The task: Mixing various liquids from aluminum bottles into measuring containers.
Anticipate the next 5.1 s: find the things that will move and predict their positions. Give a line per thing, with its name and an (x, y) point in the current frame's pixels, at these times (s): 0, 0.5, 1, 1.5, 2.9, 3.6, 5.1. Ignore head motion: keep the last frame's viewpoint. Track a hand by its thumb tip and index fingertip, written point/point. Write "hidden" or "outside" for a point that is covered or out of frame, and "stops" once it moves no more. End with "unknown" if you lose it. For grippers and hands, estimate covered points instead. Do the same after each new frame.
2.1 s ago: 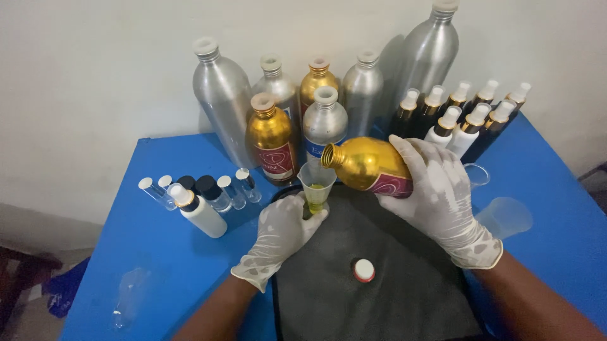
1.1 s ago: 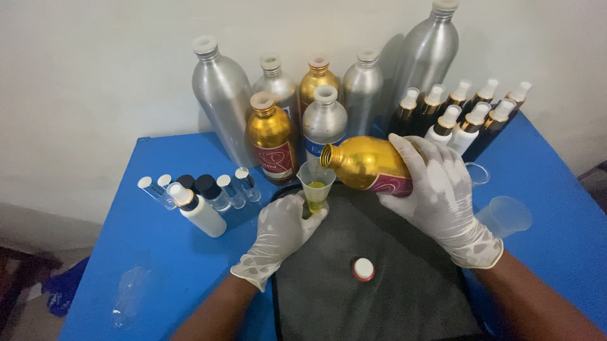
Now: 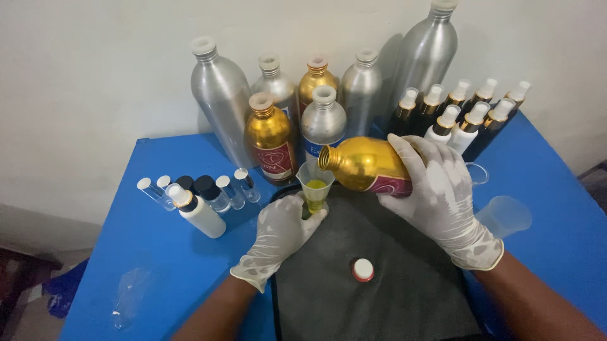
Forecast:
gold bottle with maroon label: (371, 166) (371, 166) (371, 165) (371, 166) (388, 175) (383, 180) (383, 180)
white and red bottle stopper: (362, 270) (362, 270) (362, 270) (362, 270) (362, 270) (362, 270) (397, 137)
left hand: (325, 214)/(308, 202) (325, 215)/(307, 203) (324, 213)/(306, 203) (325, 212)/(308, 200) (327, 217)/(303, 216) (325, 216)/(306, 206) (324, 215)/(306, 205)
right hand: (384, 190)/(393, 136) (384, 189)/(393, 136) (384, 188)/(393, 135) (380, 190)/(394, 137) (363, 207)/(388, 152) (389, 234)/(389, 200) (403, 151)/(399, 137)

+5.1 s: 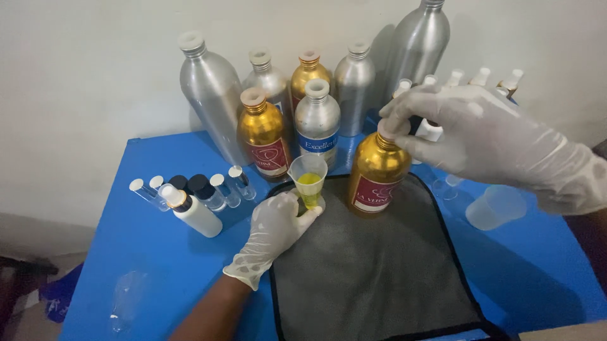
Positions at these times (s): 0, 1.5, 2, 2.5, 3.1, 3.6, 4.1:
left hand: (321, 211)/(303, 201) (321, 211)/(301, 205) (321, 212)/(299, 209) (321, 212)/(296, 216) (321, 212)/(293, 215) (321, 212)/(296, 212) (319, 209)/(298, 206)
right hand: (398, 142)/(394, 129) (388, 151)/(368, 128) (397, 145)/(375, 133) (377, 143)/(383, 110) (382, 139)/(387, 123) (381, 137)/(391, 122) (375, 150)/(385, 121)

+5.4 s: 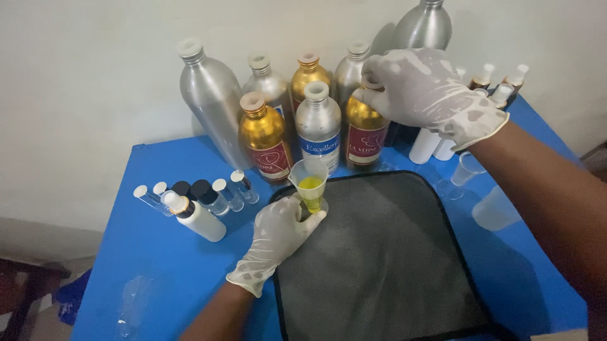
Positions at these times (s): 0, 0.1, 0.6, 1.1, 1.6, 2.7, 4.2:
large conical measuring cup: (310, 186) (310, 186) (312, 185) (316, 187) (335, 189) (432, 168) (423, 175)
left hand: (323, 217)/(302, 215) (322, 216)/(300, 215) (323, 216)/(300, 215) (328, 213)/(305, 212) (333, 220)/(319, 206) (334, 237)/(317, 195) (332, 235)/(315, 196)
right hand: (358, 93)/(377, 79) (357, 92)/(376, 77) (358, 92)/(371, 60) (347, 190)/(353, 158) (328, 216)/(321, 152) (419, 178)/(417, 133) (459, 178)/(464, 150)

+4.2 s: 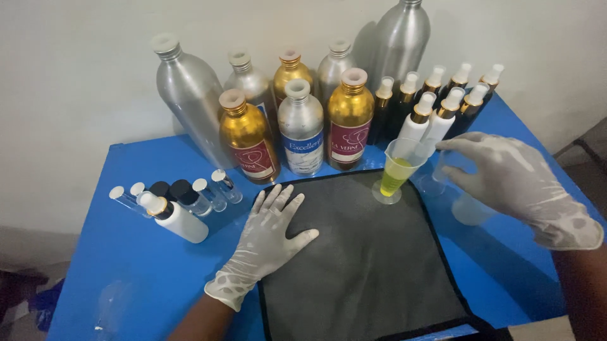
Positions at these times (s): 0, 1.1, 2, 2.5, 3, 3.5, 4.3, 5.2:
small clear measuring cup: (440, 173) (364, 208) (371, 211) stops
silver bottle with blue Excellent label: (301, 129) (301, 129) (303, 141) (302, 138) (300, 137) (295, 192) (285, 211) (283, 212)
left hand: (316, 234)/(299, 195) (312, 228)/(298, 196) (306, 218)/(295, 192) (305, 215)/(294, 192) (298, 209)/(286, 187) (304, 225)/(252, 164) (315, 232)/(278, 171) (311, 231)/(272, 170)
right hand: (439, 174)/(443, 147) (359, 215)/(363, 195) (276, 112)/(288, 90) (288, 103)/(297, 94) (288, 93)/(295, 82) (280, 165)/(294, 153) (272, 196)/(288, 169) (263, 199)/(279, 162)

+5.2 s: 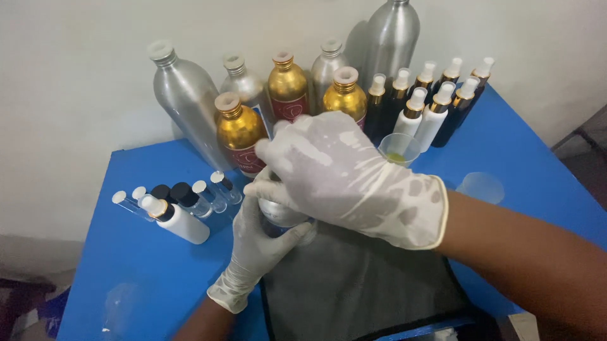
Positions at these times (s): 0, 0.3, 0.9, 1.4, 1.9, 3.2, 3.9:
silver bottle with blue Excellent label: (281, 207) (282, 204) (287, 201) (287, 201) (288, 202) (286, 199) (303, 204)
left hand: (309, 225)/(270, 166) (311, 227)/(267, 169) (309, 224)/(270, 167) (310, 227)/(272, 169) (311, 225)/(272, 169) (316, 229)/(280, 176) (318, 240)/(283, 173)
right hand: (259, 194)/(274, 157) (274, 189)/(267, 168) (311, 276)/(309, 262) (353, 294)/(362, 265) (363, 230)/(364, 206) (352, 224)/(360, 210) (353, 221)/(359, 210)

